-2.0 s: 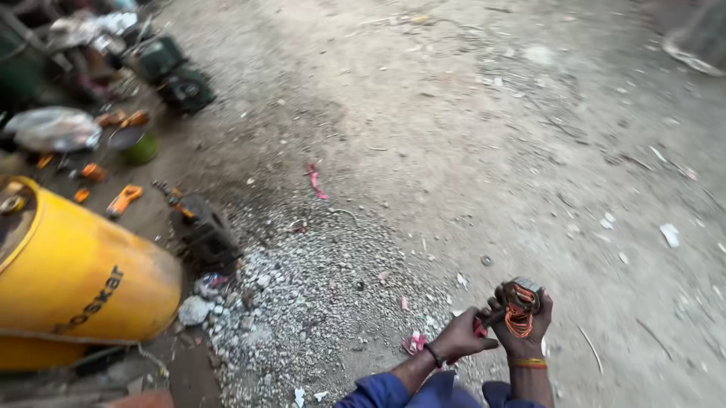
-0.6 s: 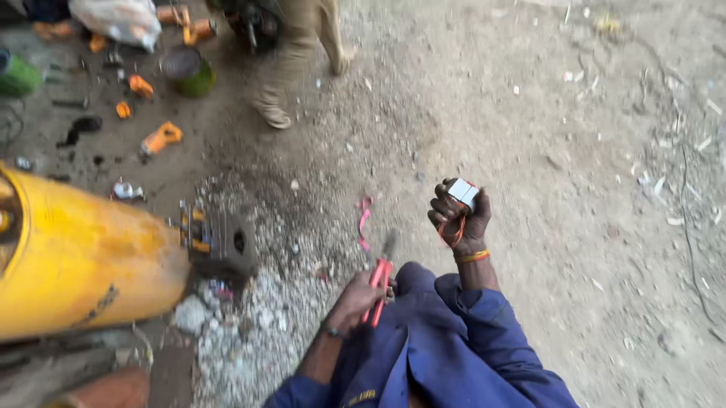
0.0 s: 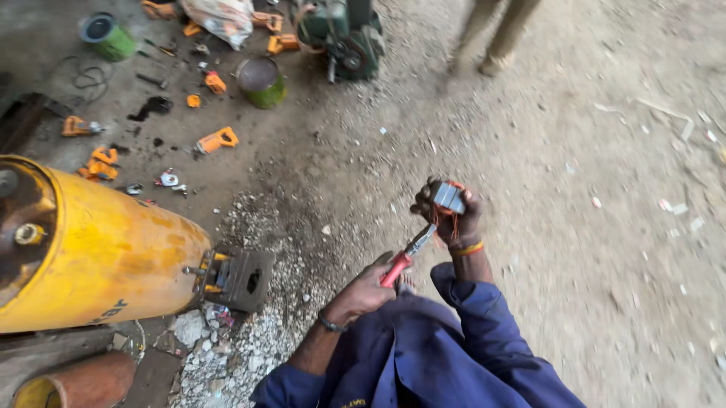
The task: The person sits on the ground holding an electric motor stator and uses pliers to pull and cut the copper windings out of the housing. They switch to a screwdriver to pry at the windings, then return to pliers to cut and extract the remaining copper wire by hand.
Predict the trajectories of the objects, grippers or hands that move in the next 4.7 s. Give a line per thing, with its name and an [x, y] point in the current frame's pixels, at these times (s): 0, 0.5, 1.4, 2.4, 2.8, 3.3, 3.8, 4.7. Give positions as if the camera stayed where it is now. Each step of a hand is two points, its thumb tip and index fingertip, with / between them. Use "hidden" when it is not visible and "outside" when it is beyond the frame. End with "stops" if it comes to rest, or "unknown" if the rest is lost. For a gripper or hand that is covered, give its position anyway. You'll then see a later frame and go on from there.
motor stator with copper windings: [448, 199] [371, 116] [261, 40] [264, 2] outside outside outside [93, 28]
red-handled pliers: [405, 258] [360, 169] [264, 91] [142, 44] [90, 26] [7, 58] [39, 13] [128, 26]
bunch of copper wire strands: hidden hidden hidden [182, 38] [135, 29] [49, 89] [97, 28] hidden
left hand: [392, 295]/[409, 263] [347, 197]/[360, 173] [267, 96]/[260, 88] [143, 59]/[142, 59] [93, 33]/[95, 34] [18, 59]/[16, 62] [31, 20]/[35, 24] [128, 29]/[127, 26]
right hand: [470, 197]/[431, 182] [389, 103]/[377, 102] [254, 25]/[252, 33] outside outside outside outside [103, 34]/[109, 28]

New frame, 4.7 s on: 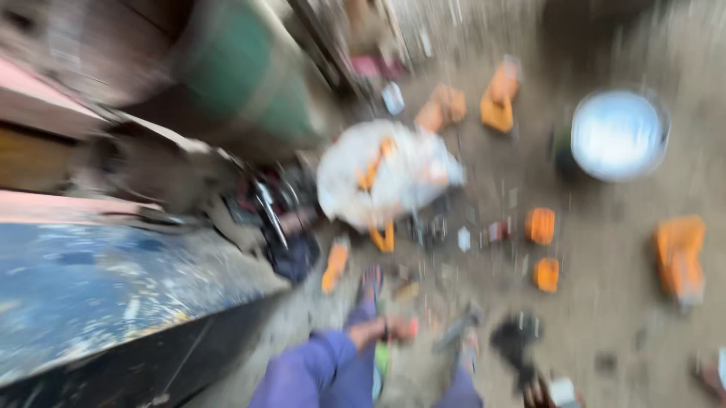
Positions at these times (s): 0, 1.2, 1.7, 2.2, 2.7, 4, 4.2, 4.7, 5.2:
motor stator with copper windings: [559, 393] [478, 380] [451, 374] [465, 346] [481, 341] [452, 326] [446, 324] [457, 322] [463, 327]
red-handled pliers: [406, 329] [406, 351] [400, 358] [419, 332] [434, 349] [424, 343] [420, 341] [424, 335] [428, 349]
bunch of copper wire strands: hidden [452, 310] [446, 294] stops
left hand: [413, 331]/[406, 331] [417, 348]/[416, 347] [415, 350]/[419, 349] [418, 330]/[429, 329] [418, 350]/[433, 343] [408, 350]/[418, 347] [407, 349]/[414, 346] [429, 354]/[425, 351] [425, 368]/[426, 364]
right hand: [597, 377]/[555, 358] [501, 402]/[492, 369] [470, 381]/[459, 357] [490, 363]/[472, 329] [505, 351]/[483, 328] [457, 321]/[454, 316] [451, 319]/[447, 313] [464, 317]/[454, 311] [474, 321]/[459, 316]

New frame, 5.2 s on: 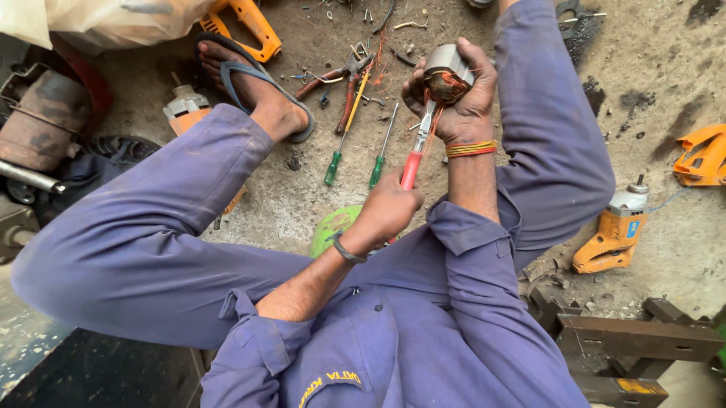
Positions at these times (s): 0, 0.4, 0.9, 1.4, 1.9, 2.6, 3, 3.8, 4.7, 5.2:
motor stator with copper windings: [448, 75] [451, 72] [465, 69] [581, 46] [614, 72] [541, 78] [522, 66] [546, 79] [504, 93] [589, 60]
red-handled pliers: [414, 159] [415, 166] [418, 160] [391, 187] [413, 133] [482, 125] stops
left hand: [418, 196]/[415, 189] [419, 205]/[421, 185] [414, 195]/[415, 175] [393, 202]/[380, 193] [411, 146]/[397, 121] [486, 131]/[468, 151] [507, 99]/[501, 131] [434, 107]/[429, 110] [458, 127]/[452, 153] [416, 185]/[419, 187]
right hand: [467, 43]/[429, 58] [477, 39]/[430, 50] [492, 46]/[451, 41] [641, 33]/[591, 18] [670, 74]/[610, 37] [599, 55]/[532, 44] [575, 43]/[513, 41] [602, 59]/[539, 29] [547, 65]/[502, 62] [642, 57]/[593, 33]

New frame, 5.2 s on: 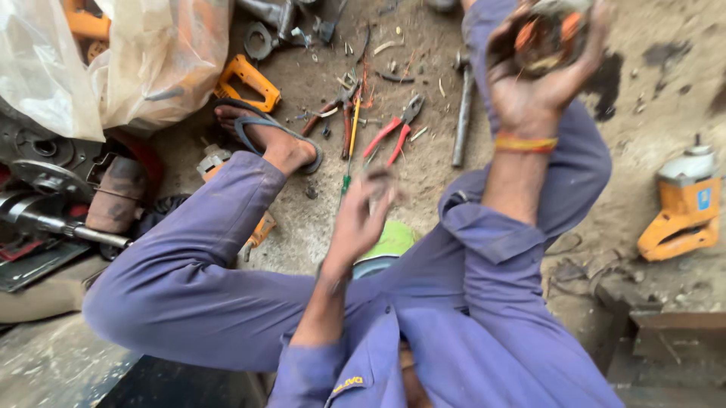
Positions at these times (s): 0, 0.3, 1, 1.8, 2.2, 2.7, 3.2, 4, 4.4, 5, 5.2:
motor stator with copper windings: [550, 34] [520, 63] [535, 70] [458, 67] [448, 67] [464, 39] [484, 65] [484, 54] [468, 81] [470, 75] [467, 81]
red-handled pliers: [397, 127] [397, 127] [397, 127] [488, 152] [404, 160] [430, 182] [414, 171] [413, 174] [406, 178] [466, 163] [430, 141]
left hand: [395, 193]/[400, 195] [386, 128]/[356, 111] [396, 154]/[383, 126] [400, 119]/[409, 123] [340, 135]/[334, 119] [365, 159]/[366, 159] [369, 172]/[370, 179] [365, 179]/[368, 188] [351, 178]/[355, 184] [380, 229]/[389, 210] [404, 224]/[413, 204]
right hand: [605, 16]/[547, 7] [575, 42]/[515, 22] [616, 48]/[502, 51] [475, 84]/[450, 35] [477, 66]/[448, 11] [522, 16]/outside [554, 33]/[495, 2] [530, 42]/[492, 24] [521, 32]/[455, 38] [517, 38]/[455, 36] [511, 46]/[439, 57]

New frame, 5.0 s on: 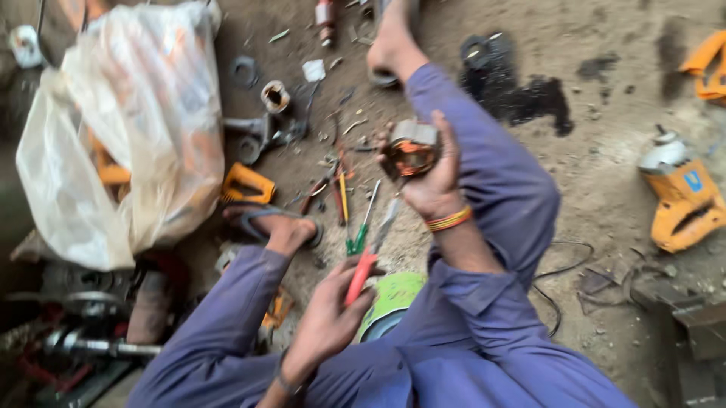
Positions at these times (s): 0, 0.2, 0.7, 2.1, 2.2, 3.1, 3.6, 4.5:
motor stator with copper windings: [412, 148] [411, 153] [390, 177] [386, 191] [386, 183] [438, 153] [422, 161] [397, 173]
red-handled pliers: [369, 256] [376, 253] [369, 259] [376, 241] [378, 241] [399, 255] [389, 246] [379, 248]
left hand: [370, 297]/[376, 277] [388, 288]/[393, 268] [382, 296]/[388, 279] [371, 272]/[358, 234] [374, 272]/[363, 234] [398, 301]/[412, 267] [388, 287]/[386, 247] [385, 261]/[369, 251]
right hand: [439, 113]/[389, 123] [436, 120]/[382, 141] [411, 139]/[364, 162] [389, 178]/[363, 161] [392, 169]/[369, 150] [475, 132]/[418, 147] [460, 144]/[413, 152] [407, 167]/[385, 165]

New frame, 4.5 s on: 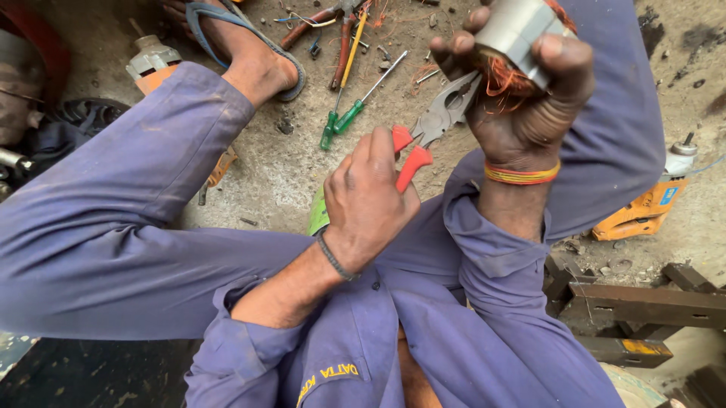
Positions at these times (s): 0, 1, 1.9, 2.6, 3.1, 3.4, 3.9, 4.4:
motor stator with copper windings: [522, 43] [543, 37] [505, 45] [512, 53] [515, 51] [544, 9] [587, 46] [536, 44]
red-handled pliers: [415, 144] [433, 159] [420, 168] [417, 179] [422, 166] [411, 175] [412, 191] [440, 169]
left hand: [411, 162]/[398, 141] [427, 204]/[427, 131] [420, 202]/[420, 122] [426, 217]/[424, 137] [434, 193]/[435, 170] [411, 201]/[404, 179] [415, 225]/[411, 166] [449, 201]/[446, 130]
right hand: [549, 42]/[510, 20] [615, 16]/[526, 8] [564, 11]/[473, 4] [525, 59]/outside [541, 53]/outside outside [679, 54]/outside [628, 22]/outside

